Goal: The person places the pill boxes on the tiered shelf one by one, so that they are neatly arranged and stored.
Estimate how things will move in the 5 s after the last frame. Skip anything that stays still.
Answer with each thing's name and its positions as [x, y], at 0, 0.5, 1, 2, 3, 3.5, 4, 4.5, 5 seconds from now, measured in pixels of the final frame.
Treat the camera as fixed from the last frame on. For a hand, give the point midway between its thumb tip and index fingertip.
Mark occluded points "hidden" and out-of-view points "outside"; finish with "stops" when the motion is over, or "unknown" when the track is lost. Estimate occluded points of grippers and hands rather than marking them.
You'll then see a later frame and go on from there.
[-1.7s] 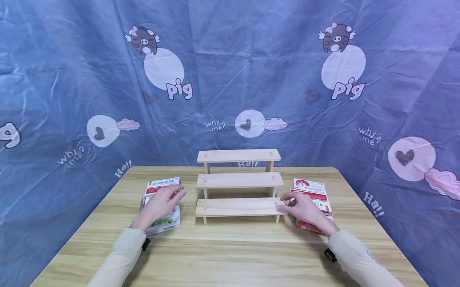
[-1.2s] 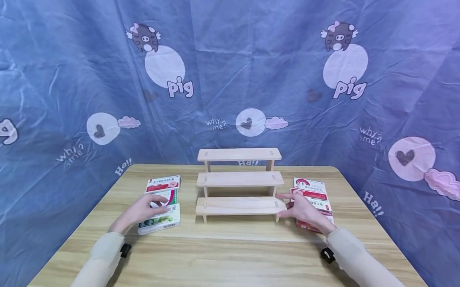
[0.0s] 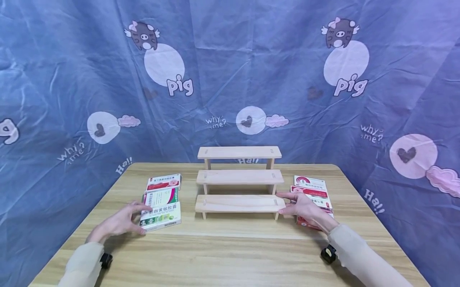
white and green pill box: [161, 215] [160, 216] [162, 208] [168, 196] [176, 177] [181, 173] [190, 169] [203, 162] [219, 157]
left hand: [150, 224] [149, 224] [148, 215] [155, 200] [163, 184] [168, 179] [176, 174] [189, 166] [206, 161]

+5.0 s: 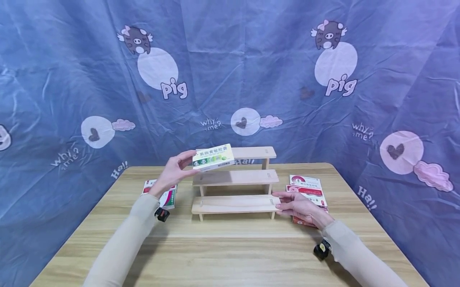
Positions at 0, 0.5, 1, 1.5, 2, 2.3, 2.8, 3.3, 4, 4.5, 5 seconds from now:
white and green pill box: [213, 158] [225, 158] [230, 155] [235, 155] [238, 154] [240, 154] [244, 151] [248, 151] stops
left hand: [201, 163] [213, 163] [219, 160] [224, 158] [228, 157] [231, 156] [236, 153] [239, 151] stops

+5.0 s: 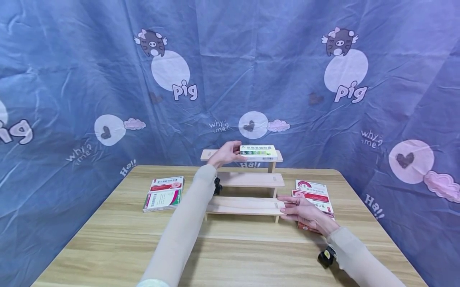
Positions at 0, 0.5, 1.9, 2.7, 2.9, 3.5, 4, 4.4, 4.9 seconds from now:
left hand: [248, 151] [244, 147] [221, 166] [196, 179] [190, 182] [173, 189] [166, 194] [161, 198] [156, 199]

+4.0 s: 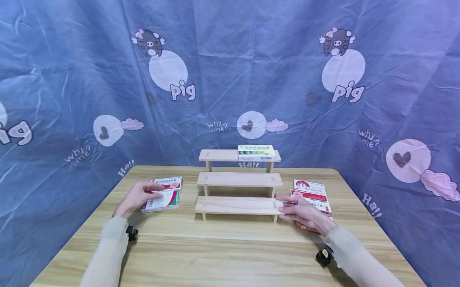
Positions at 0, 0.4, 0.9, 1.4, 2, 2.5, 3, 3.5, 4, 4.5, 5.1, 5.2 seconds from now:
white, magenta and teal pill box: [161, 200] [161, 200] [161, 200] [162, 201] [163, 201] [164, 201] [165, 199] [166, 194] [169, 187] [173, 180] [180, 167] [181, 165]
left hand: [164, 194] [159, 198] [154, 200] [154, 201] [154, 207] [154, 206] [154, 205] [155, 199] [156, 192] [161, 183] [168, 173] [170, 170]

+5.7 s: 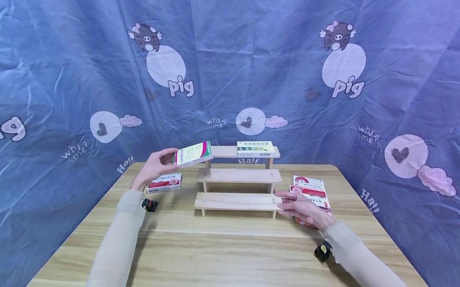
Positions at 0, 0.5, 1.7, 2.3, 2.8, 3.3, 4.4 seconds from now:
white, magenta and teal pill box: [193, 155] [204, 153] [219, 150] stops
left hand: [181, 160] [193, 157] [209, 152] [209, 148] [209, 148] [207, 145] [195, 142]

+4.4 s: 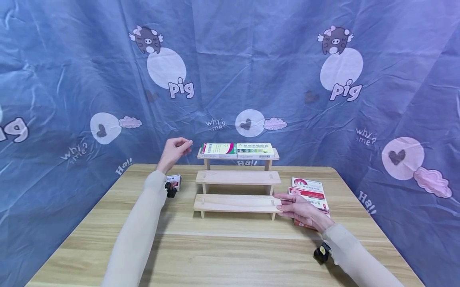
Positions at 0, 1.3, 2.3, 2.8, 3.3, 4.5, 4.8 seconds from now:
left hand: [195, 143] [173, 171] [159, 182] [159, 182] [160, 188] stops

